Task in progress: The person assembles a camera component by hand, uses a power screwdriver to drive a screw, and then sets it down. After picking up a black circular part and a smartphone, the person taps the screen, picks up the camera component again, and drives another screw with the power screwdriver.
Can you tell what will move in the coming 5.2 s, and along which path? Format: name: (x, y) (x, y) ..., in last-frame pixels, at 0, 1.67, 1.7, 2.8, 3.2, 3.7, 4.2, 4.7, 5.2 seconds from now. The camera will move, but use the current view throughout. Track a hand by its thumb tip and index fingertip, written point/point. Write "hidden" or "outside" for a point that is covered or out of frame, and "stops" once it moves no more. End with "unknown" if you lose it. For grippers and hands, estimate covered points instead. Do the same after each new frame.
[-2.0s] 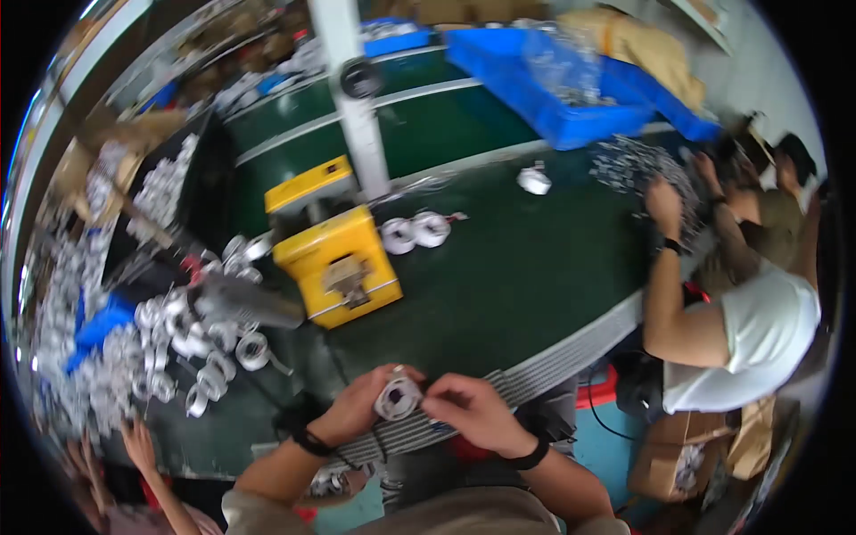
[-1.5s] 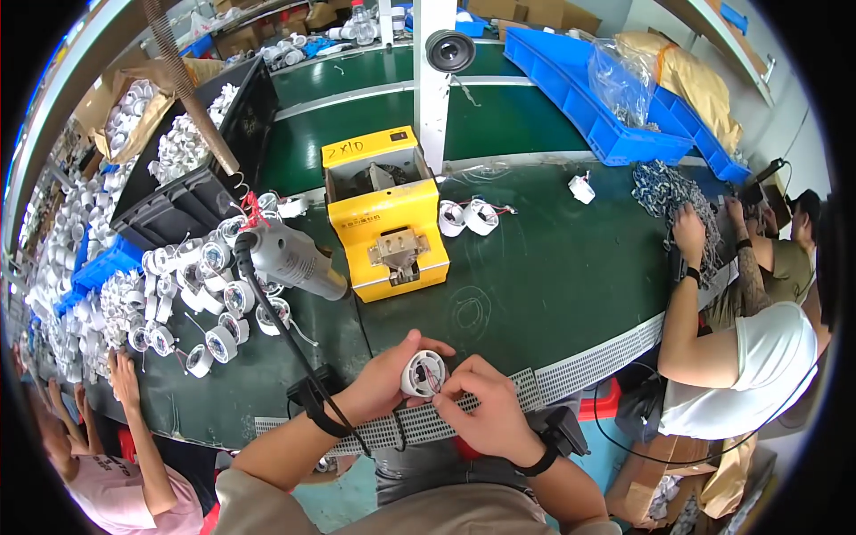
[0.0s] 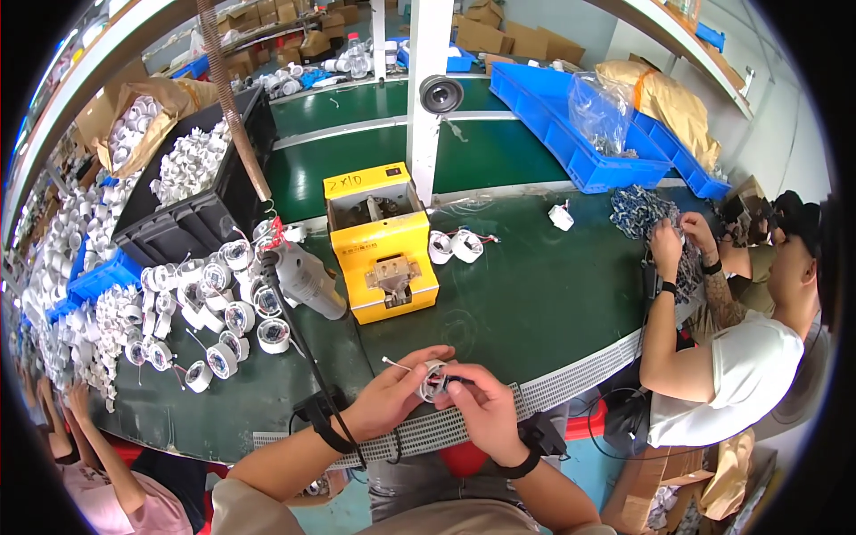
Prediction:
white round camera component with wires: (435, 383) (413, 350) (413, 349) (406, 348) (406, 347) (405, 346) (301, 317) hidden hidden
white round camera component with wires: hidden hidden hidden hidden hidden hidden hidden (430, 336) (419, 361)
gray power screwdriver: (308, 278) (412, 263) (440, 249) (445, 241) (423, 284) (407, 290) (303, 274) stops
left hand: (423, 364)/(448, 351) (412, 348)/(421, 327) (418, 345)/(425, 325) (408, 343)/(410, 329) (404, 339)/(408, 326) (404, 337)/(408, 326) (306, 322)/(284, 294) (375, 353)/(383, 336) (379, 347)/(397, 358)
right hand: (447, 387)/(446, 369) (350, 291)/(368, 240) (378, 277)/(399, 232) (426, 254)/(439, 229) (416, 303)/(429, 268) (406, 310)/(420, 275) (467, 261)/(481, 233) (424, 354)/(453, 335) (418, 372)/(414, 367)

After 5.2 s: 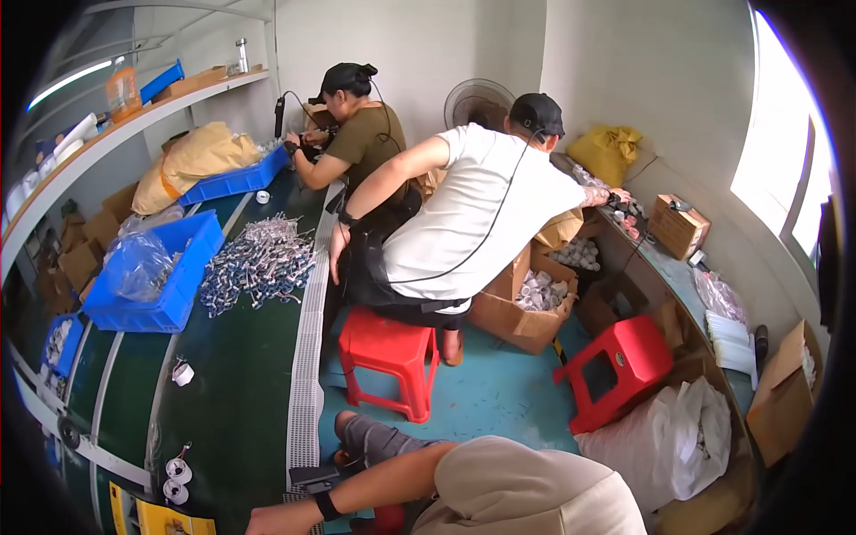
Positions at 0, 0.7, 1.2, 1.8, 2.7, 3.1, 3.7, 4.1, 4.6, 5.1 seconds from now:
gray power screwdriver: hidden hidden hidden hidden hidden hidden (120, 514) (121, 516) outside outside
right hand: outside outside outside outside outside outside (145, 523)/(126, 494) (145, 522)/(131, 498) outside/(161, 516) outside/(179, 532)

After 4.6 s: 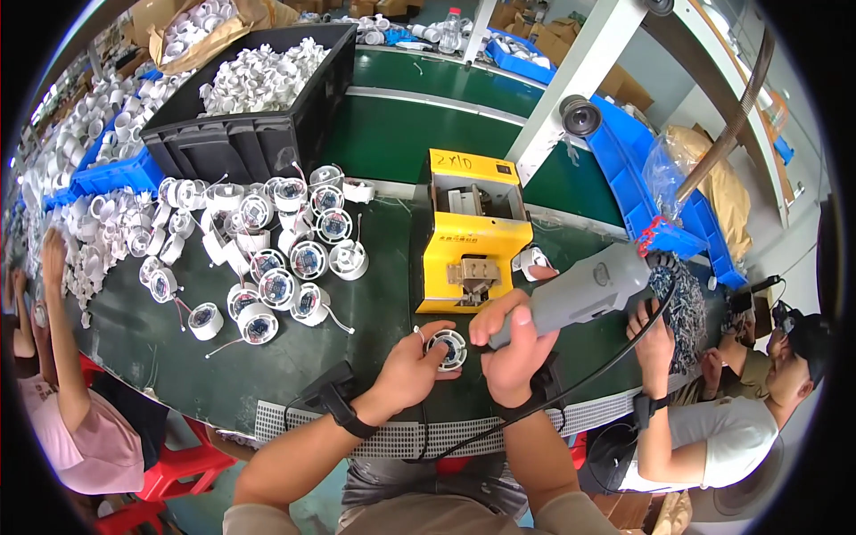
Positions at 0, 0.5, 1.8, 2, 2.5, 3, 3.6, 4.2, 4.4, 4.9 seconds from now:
gray power screwdriver: (579, 293) (544, 300) (425, 260) stops
black round speaker-like device: (666, 329) (666, 329) (666, 329) (666, 329) (578, 293) (534, 362) (517, 405) (516, 424) (519, 422) (543, 396)
left hand: (446, 345)/(456, 329) (446, 344)/(455, 330) (325, 499)/(327, 489) (327, 513)/(334, 505) (335, 514)/(333, 510) (339, 517)/(343, 510) (332, 508)/(333, 503) (341, 510)/(337, 488) (332, 502)/(335, 479) outside
right hand: (519, 305)/(530, 267) (489, 317)/(500, 282) (508, 504)/(532, 491) (579, 407)/(613, 386) (636, 317)/(602, 305) (589, 398)/(577, 359) (545, 448)/(559, 388) (542, 464)/(552, 399) (563, 442)/(539, 411) (564, 425)/(567, 375)

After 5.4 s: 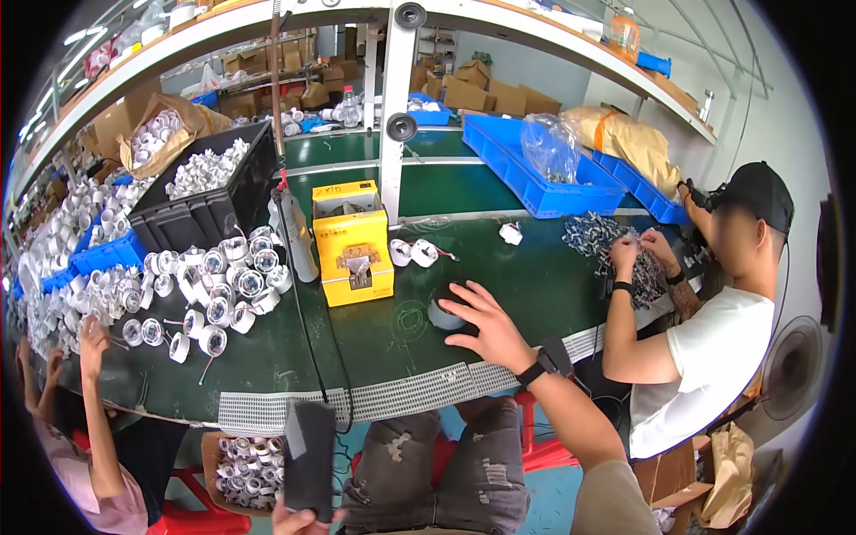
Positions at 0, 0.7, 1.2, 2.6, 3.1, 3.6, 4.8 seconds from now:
black round speaker-like device: (453, 308) (451, 285) stops
smartphone: (309, 461) (405, 306) (397, 324) (408, 332) stops
left hand: (312, 518)/(305, 479) (411, 368)/(398, 311) (406, 371)/(397, 328) (406, 377)/(407, 344) (402, 380)/(401, 335) stops
right hand: (452, 342)/(447, 303) (432, 316)/(416, 305) (409, 350)/(406, 331) (425, 304)/(424, 277) (419, 318)/(420, 272) (421, 323)/(421, 270) (413, 321)/(415, 273)

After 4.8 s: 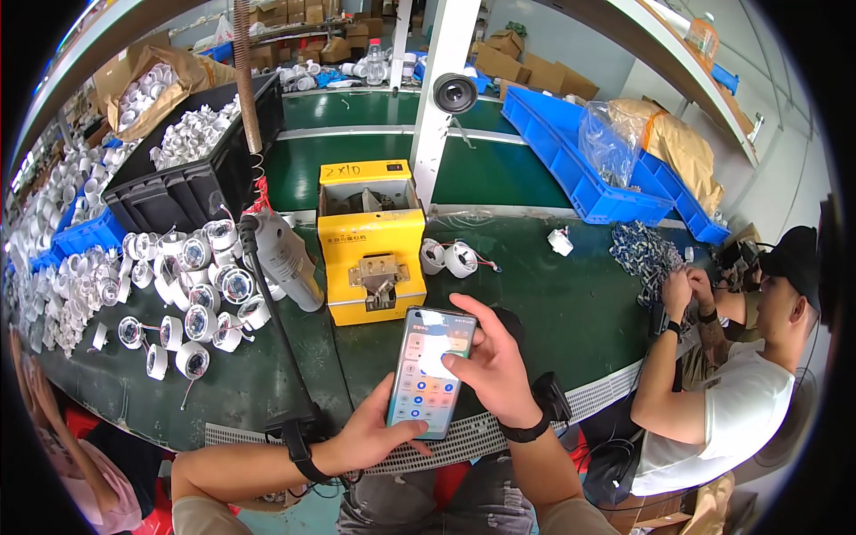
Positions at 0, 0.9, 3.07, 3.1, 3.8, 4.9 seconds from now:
white round camera component with wires: (460, 258) (460, 258) (460, 258) (460, 258) (460, 258) (447, 300)
black round speaker-like device: (507, 325) (507, 325) (484, 322) (484, 323) (498, 318) (491, 325)
left hand: (424, 424)/(421, 367) (423, 426)/(421, 371) (419, 420)/(417, 364) (420, 420)/(418, 364) (424, 424)/(415, 373) (361, 341)/(367, 327)

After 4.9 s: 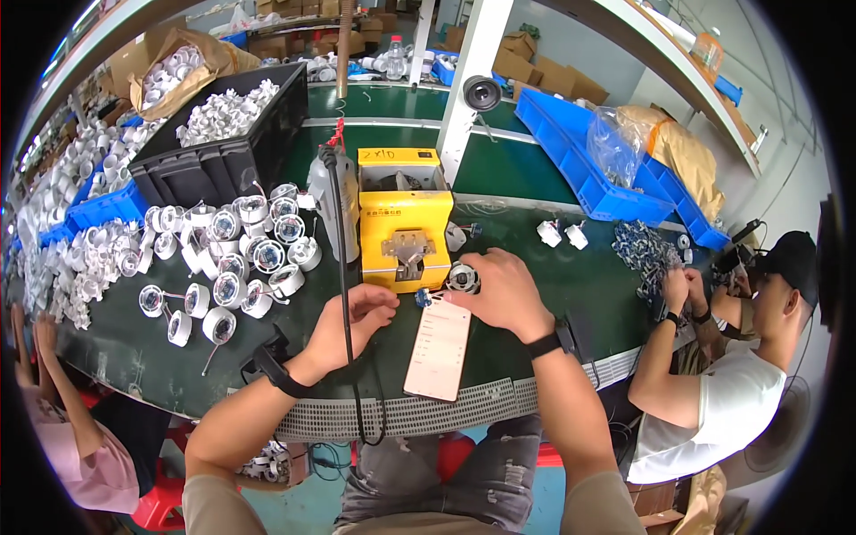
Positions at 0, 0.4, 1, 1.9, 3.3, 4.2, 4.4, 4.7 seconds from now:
white round camera component with wires: (463, 278) (469, 266) (440, 430) (435, 441) (420, 489) (426, 459) (426, 449) (429, 443)
left hand: (384, 310)/(390, 298) (383, 306)/(390, 297) (418, 450)/(458, 409) (424, 458)/(460, 418) (435, 474)/(453, 485) (432, 438)/(454, 441) (426, 432)/(450, 430) (426, 428)/(450, 423)
right hand: (457, 296)/(470, 257) (474, 275)/(468, 253) (450, 431)/(460, 401) (449, 456)/(457, 458) (431, 417)/(443, 381) (461, 451)/(468, 418) (453, 469)/(464, 444) (452, 461)/(460, 446)

